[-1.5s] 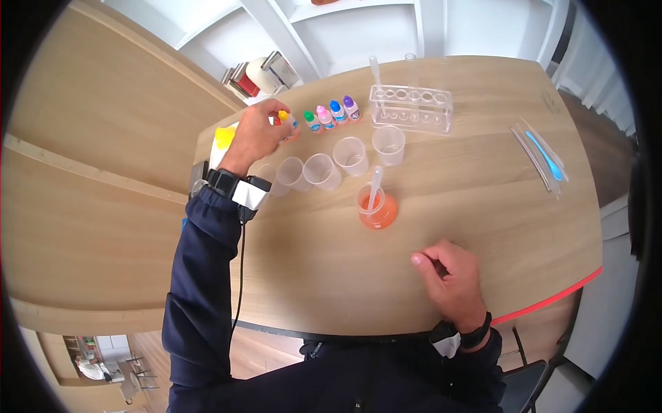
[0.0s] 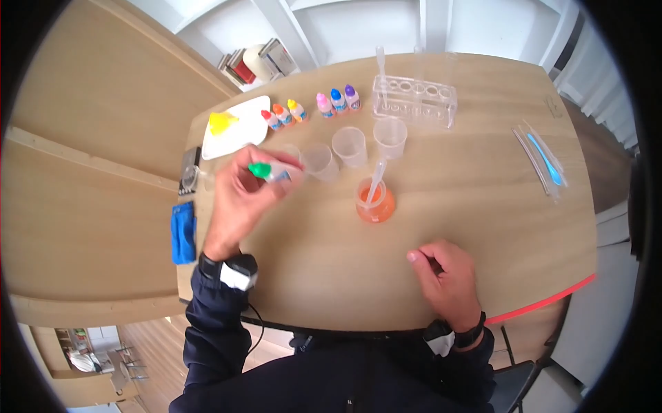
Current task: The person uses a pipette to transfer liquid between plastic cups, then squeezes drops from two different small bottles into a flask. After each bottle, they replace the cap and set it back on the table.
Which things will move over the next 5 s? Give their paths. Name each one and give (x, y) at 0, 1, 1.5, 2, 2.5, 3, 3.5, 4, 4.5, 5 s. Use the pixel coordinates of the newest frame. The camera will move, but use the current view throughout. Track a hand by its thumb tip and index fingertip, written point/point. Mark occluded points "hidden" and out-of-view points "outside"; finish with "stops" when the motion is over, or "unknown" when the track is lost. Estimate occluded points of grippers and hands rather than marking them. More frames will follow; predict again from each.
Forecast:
dropper bottle with green collar: (280, 173) (353, 290) (354, 290) (357, 290) (319, 242) (336, 201) (342, 197) (330, 201) (354, 279) (349, 286)
green bottle cap: (260, 169) (379, 282) (381, 284) (372, 289) (421, 250) (425, 248) (426, 250) (427, 251) (396, 276) (377, 284)
left hand: (292, 179)/(282, 168) (361, 302)/(363, 279) (360, 300)/(360, 279) (361, 304)/(363, 281) (329, 252)/(322, 228) (327, 211)/(332, 191) (329, 204)/(337, 189) (328, 215)/(325, 189) (360, 288)/(359, 267) (354, 295)/(354, 278)
right hand: (416, 255)/(421, 258) (370, 291)/(376, 281) (366, 298)/(365, 275) (385, 296)/(369, 290) (412, 260)/(415, 244) (420, 257)/(423, 244) (420, 259)/(424, 244) (421, 258)/(424, 244) (391, 286)/(392, 270) (373, 291)/(373, 281)

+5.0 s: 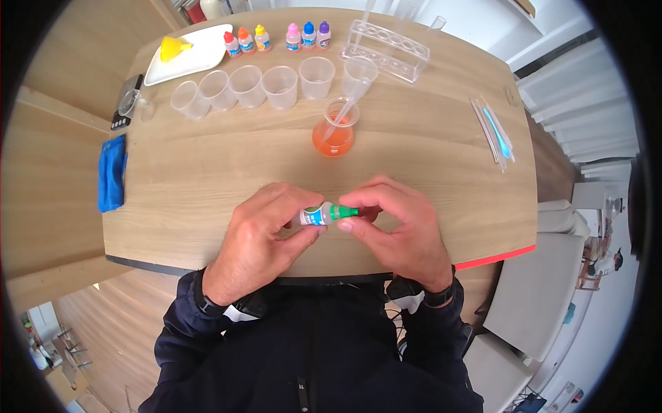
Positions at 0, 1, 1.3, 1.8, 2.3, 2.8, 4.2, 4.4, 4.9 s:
dropper bottle with green collar: (314, 215) (318, 222) (319, 224) (317, 221) (289, 150) (277, 26) (280, 41) stops
green bottle cap: (346, 212) (343, 220) (341, 218) (338, 219) (291, 140) (273, 14) (279, 29) stops
dropper bottle with pink collar: (293, 41) (293, 41) (293, 41) (293, 41) (293, 41) (293, 41) (281, 30) (274, 106) (317, 216)
pink bottle cap: (293, 29) (293, 29) (293, 29) (293, 29) (293, 29) (293, 29) (270, 22) (250, 96) (342, 208)
left hand: (317, 227)/(320, 205) (319, 233)/(323, 213) (321, 231)/(325, 212) (315, 240)/(323, 195) (293, 161)/(299, 131) (282, 25)/(273, 13) (289, 32)/(278, 22) (277, 113)/(269, 93) (330, 232)/(336, 201)
right hand: (344, 219)/(346, 206) (350, 230)/(365, 228) (343, 224)/(351, 221) (333, 229)/(349, 222) (365, 206)/(376, 197) (390, 172)/(394, 179) (384, 179)/(392, 182) (383, 179)/(389, 183) (339, 214)/(352, 201)

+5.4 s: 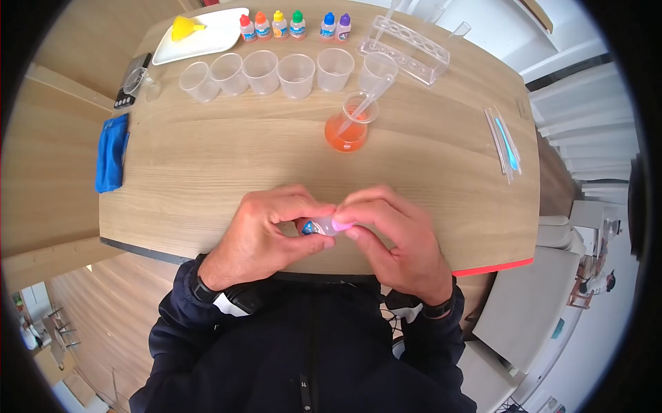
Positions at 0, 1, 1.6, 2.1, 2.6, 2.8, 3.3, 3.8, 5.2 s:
dropper bottle with pink collar: (318, 226) (312, 215) (324, 102) (344, 103) (329, 98) (318, 146) (327, 203) (325, 212) (317, 210)
pink bottle cap: (341, 223) (385, 208) (406, 175) (411, 177) (412, 177) (411, 179) (366, 203) (350, 211) (344, 210)
left hand: (327, 243)/(338, 211) (320, 232)/(326, 201) (318, 113)/(337, 84) (322, 109)/(345, 90) (324, 110)/(341, 82) (326, 166)/(334, 132) (334, 218)/(346, 189) (325, 224)/(341, 197) (321, 226)/(337, 194)
right hand: (340, 233)/(346, 218) (378, 215)/(380, 195) (403, 179)/(403, 168) (404, 181)/(407, 171) (404, 183)/(408, 171) (402, 186)/(408, 173) (364, 211)/(365, 195) (349, 205)/(366, 205) (337, 215)/(356, 216)

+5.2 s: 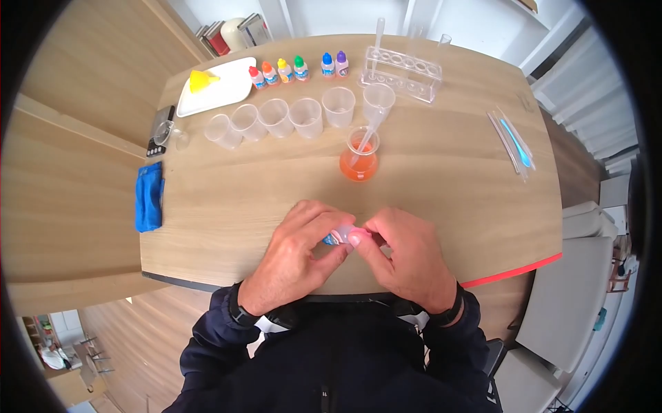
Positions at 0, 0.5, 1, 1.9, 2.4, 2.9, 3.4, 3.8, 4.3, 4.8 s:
dropper bottle with pink collar: (337, 235) (339, 234) (345, 233) (342, 232) (306, 74) (313, 62) (315, 70) stops
pink bottle cap: (360, 232) (360, 231) (366, 231) (361, 231) (296, 60) (310, 48) (313, 59) stops
dropper bottle with blue collar: (328, 69) (328, 69) (328, 69) (328, 69) (328, 69) (328, 69) (328, 69) (329, 69) (317, 53) (338, 204)
blue bottle cap: (327, 58) (327, 58) (327, 58) (327, 58) (327, 58) (327, 58) (327, 58) (327, 60) (304, 46) (345, 190)
left hand: (342, 249)/(352, 220) (344, 246)/(354, 216) (346, 245)/(328, 242) (343, 243)/(357, 213) (306, 69)/(298, 45) (316, 54)/(309, 33) (318, 66)/(313, 45) (331, 75)/(324, 57) (316, 62)/(314, 47) (344, 221)/(346, 192)
right hand: (354, 238)/(371, 237) (351, 235)/(373, 236) (354, 234)/(376, 238) (351, 235)/(373, 236) (392, 201)/(401, 210) (402, 190)/(409, 200) (398, 193)/(408, 201) (398, 193)/(408, 201) (397, 195)/(406, 203) (383, 204)/(392, 198)

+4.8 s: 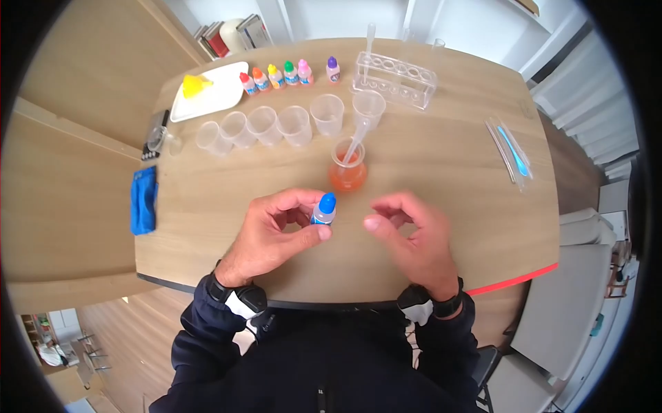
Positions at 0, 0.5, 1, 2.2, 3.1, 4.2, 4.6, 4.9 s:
dropper bottle with blue collar: (322, 216) (327, 241) (325, 243) (311, 152) (314, 153) (326, 248) stops
blue bottle cap: (328, 202) (339, 220) (349, 238) (411, 188) (412, 189) (349, 247) (349, 251) (352, 244)
left hand: (327, 234)/(330, 204) (336, 256)/(336, 229) (332, 261)/(332, 234) (307, 168)/(314, 140) (310, 169)/(317, 140) (329, 263)/(333, 240) stops
right hand: (365, 218)/(376, 211) (343, 238)/(356, 230) (349, 245)/(350, 222) (402, 195)/(403, 181) (403, 197)/(405, 183) (344, 245)/(361, 241) (350, 259)/(361, 244) (344, 255)/(352, 244)

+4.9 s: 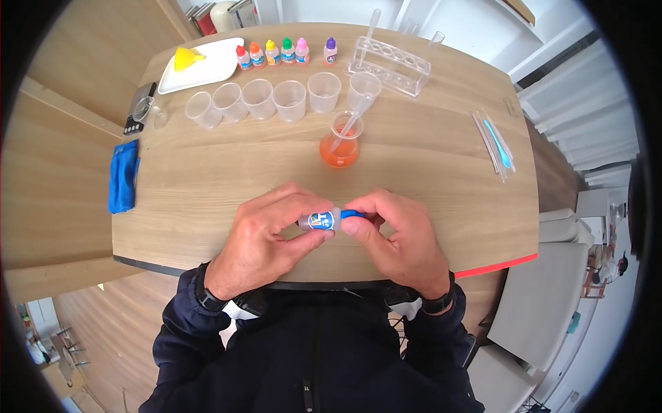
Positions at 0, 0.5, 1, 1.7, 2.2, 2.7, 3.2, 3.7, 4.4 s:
dropper bottle with blue collar: (321, 220) (320, 215) (323, 221) (287, 136) (312, 40) (316, 48) (317, 56) stops
blue bottle cap: (352, 215) (345, 212) (338, 210) (276, 112) (309, 18) (317, 35) (317, 45) stops
purple-capped dropper bottle: (330, 51) (330, 51) (330, 51) (330, 51) (330, 51) (330, 51) (330, 51) (334, 45) (304, 180)
left hand: (325, 232)/(330, 210) (327, 227)/(330, 211) (322, 200)/(331, 201) (283, 132)/(285, 111) (313, 32)/(313, 24) (321, 47)/(317, 40) (325, 57)/(318, 44) (340, 53)/(332, 46) (308, 198)/(312, 158)
right hand: (344, 225)/(350, 215) (343, 212)/(349, 213) (336, 194)/(358, 212) (400, 157)/(412, 193) (417, 148)/(422, 180) (404, 155)/(416, 179) (399, 157)/(414, 179) (399, 157)/(413, 180) (376, 178)/(390, 181)

